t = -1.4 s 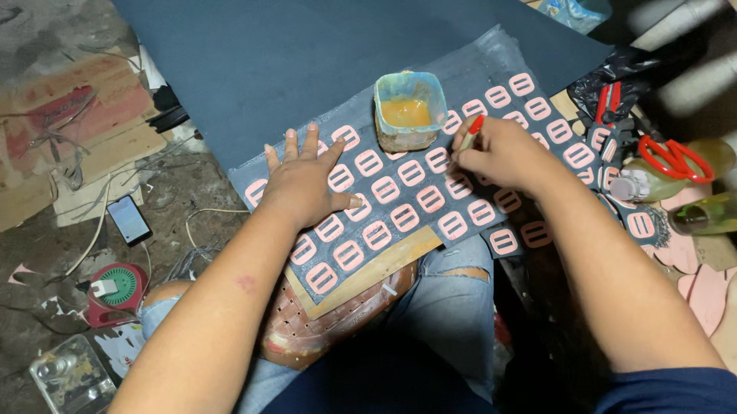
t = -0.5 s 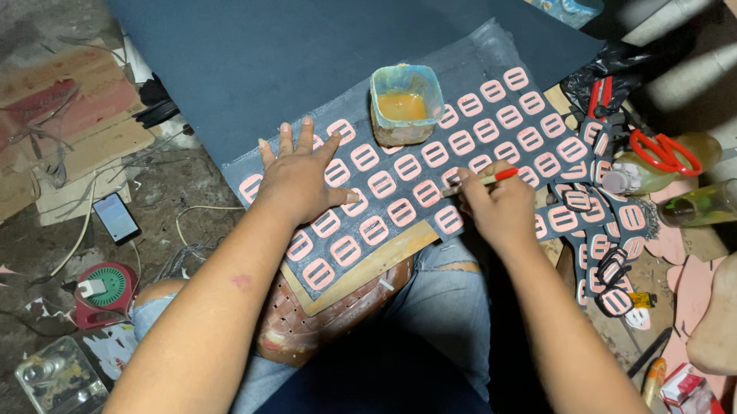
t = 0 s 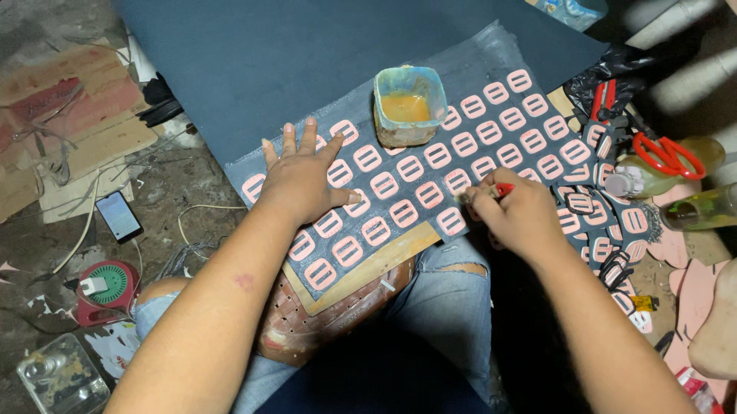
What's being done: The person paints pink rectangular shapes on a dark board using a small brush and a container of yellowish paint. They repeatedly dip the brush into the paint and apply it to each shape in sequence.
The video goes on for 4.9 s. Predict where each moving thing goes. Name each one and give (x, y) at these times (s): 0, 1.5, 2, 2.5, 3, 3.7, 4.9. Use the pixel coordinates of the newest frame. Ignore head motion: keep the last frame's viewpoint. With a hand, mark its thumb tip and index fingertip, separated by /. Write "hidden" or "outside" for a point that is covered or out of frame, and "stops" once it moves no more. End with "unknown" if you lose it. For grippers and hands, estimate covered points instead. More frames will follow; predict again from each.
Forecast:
small wooden brush with red-tipped handle: (485, 193) (473, 143) (500, 166) (504, 172) (495, 170) (474, 191) (472, 133)
left hand: (358, 205)/(340, 133) (350, 194)/(330, 120) (357, 193)/(339, 121) (353, 205)/(334, 132) (351, 201)/(331, 128) (338, 205)/(318, 131) (339, 218)/(319, 140)
right hand: (473, 192)/(486, 194) (462, 145)/(460, 150) (489, 158)/(483, 159) (490, 170)/(485, 175) (483, 170)/(478, 173) (466, 196)/(464, 185) (449, 133)/(473, 140)

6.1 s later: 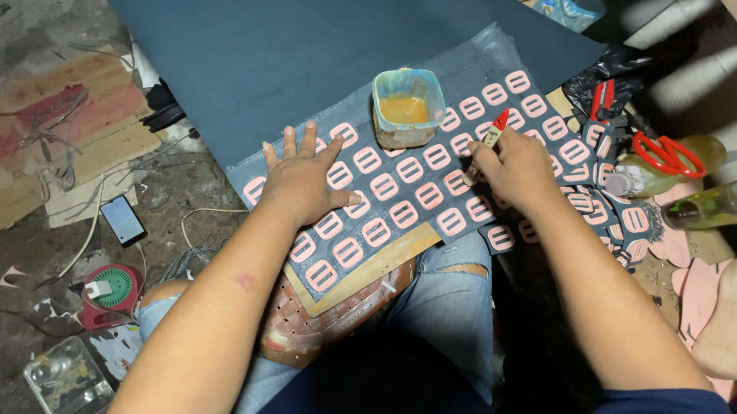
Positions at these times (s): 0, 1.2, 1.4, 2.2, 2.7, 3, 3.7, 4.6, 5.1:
small wooden brush with red-tipped handle: (486, 147) (447, 149) (468, 154) (466, 218) (447, 217) (448, 142) (419, 120) (447, 250) (448, 244)
left hand: (360, 207)/(341, 135) (349, 202)/(331, 135) (347, 206)/(330, 138) (345, 209)/(327, 142) (329, 221)/(307, 146) (307, 216)/(267, 131) (283, 217)/(238, 121) (329, 301)/(334, 277) (342, 298)/(333, 290)
right hand: (472, 144)/(487, 149) (432, 156)/(448, 160) (455, 144)/(455, 154) (456, 202)/(467, 224) (431, 216)/(441, 213) (426, 146)/(432, 135) (404, 113)/(408, 119) (432, 241)/(442, 248) (437, 238)/(443, 244)

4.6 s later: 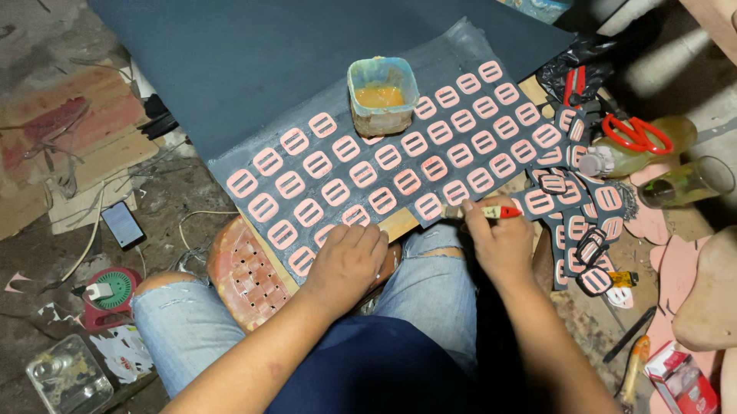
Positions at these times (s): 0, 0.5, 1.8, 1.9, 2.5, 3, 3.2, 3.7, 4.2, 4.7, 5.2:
small wooden brush with red-tipped handle: (481, 213) (482, 208) (435, 214) (439, 228) (443, 241) (457, 197) (460, 198) (451, 224) (462, 196) (478, 197) (450, 220)
right hand: (467, 205)/(476, 212) (472, 203)/(477, 209) (427, 224)/(427, 211) (428, 235)/(429, 223) (434, 241)/(443, 232) (439, 207)/(448, 203) (444, 202)/(453, 200) (443, 220)/(456, 216) (445, 201)/(450, 198) (466, 196)/(468, 191) (440, 225)/(438, 215)

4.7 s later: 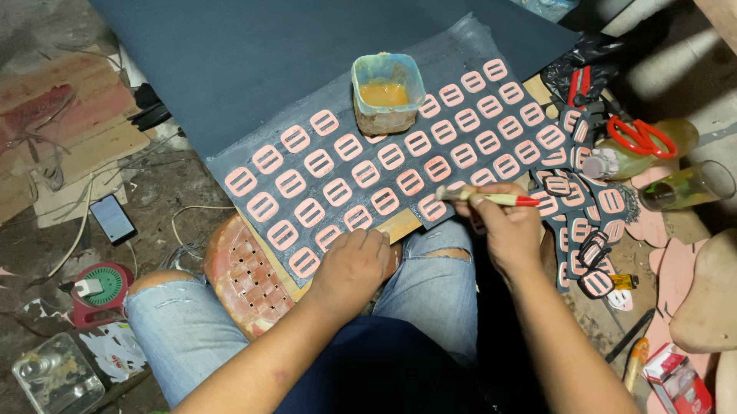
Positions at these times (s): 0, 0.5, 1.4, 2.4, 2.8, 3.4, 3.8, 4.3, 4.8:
small wooden brush with red-tipped handle: (488, 199) (460, 224) (449, 226) (437, 184) (470, 184) (472, 210) (452, 215) (485, 194) (485, 202)
right hand: (476, 198)/(478, 193) (449, 228)/(448, 218) (445, 230)/(435, 222) (424, 189)/(435, 178) (451, 185)/(458, 181) (455, 212)/(459, 204) (438, 221)/(440, 211) (465, 197)/(476, 190) (466, 197)/(475, 207)

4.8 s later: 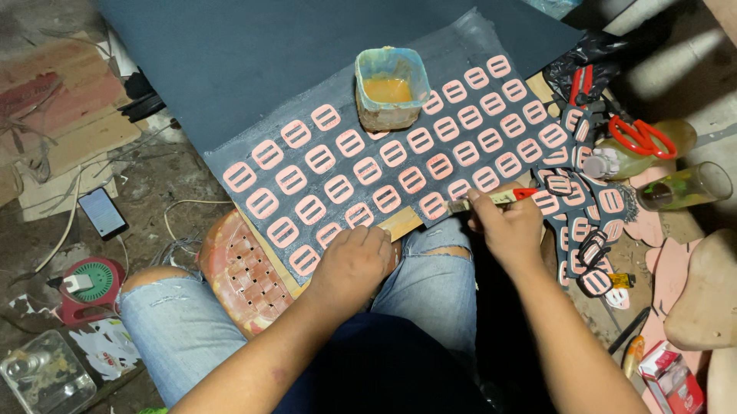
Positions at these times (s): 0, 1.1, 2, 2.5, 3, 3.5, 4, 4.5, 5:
small wooden brush with red-tipped handle: (492, 200) (489, 214) (471, 80) (512, 186) (510, 187) (473, 181) (487, 206) (500, 188) (504, 176)
left hand: (396, 253)/(385, 253) (392, 258)/(385, 251) (389, 262)/(386, 251) (383, 261)/(383, 250) stops
right hand: (473, 195)/(481, 205) (479, 214)/(486, 204) (471, 67)/(474, 73) (509, 180)/(513, 179) (506, 178)/(516, 182) (464, 183)/(469, 182) (482, 212)/(481, 204) (490, 190)/(499, 184) (498, 170)/(505, 167)

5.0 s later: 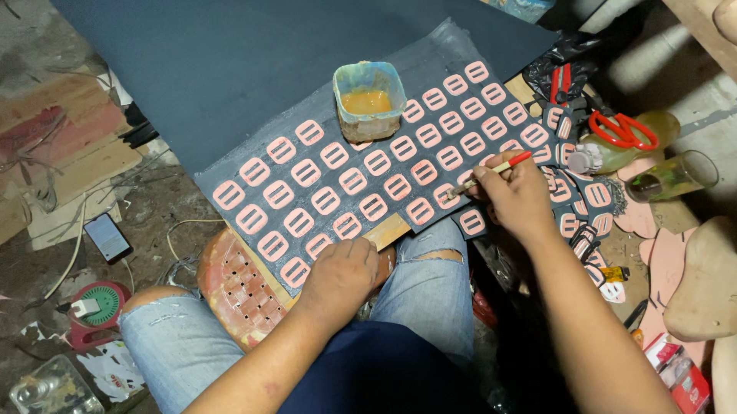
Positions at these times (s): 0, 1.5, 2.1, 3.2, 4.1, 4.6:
small wooden brush with red-tipped handle: (488, 176) (489, 214) (498, 197) (462, 251) (493, 196) (427, 83)
right hand: (481, 171)/(490, 167) (485, 208)/(490, 208) (498, 189)/(498, 190) (457, 246)/(462, 243) (482, 190)/(491, 195) (414, 77)/(418, 72)

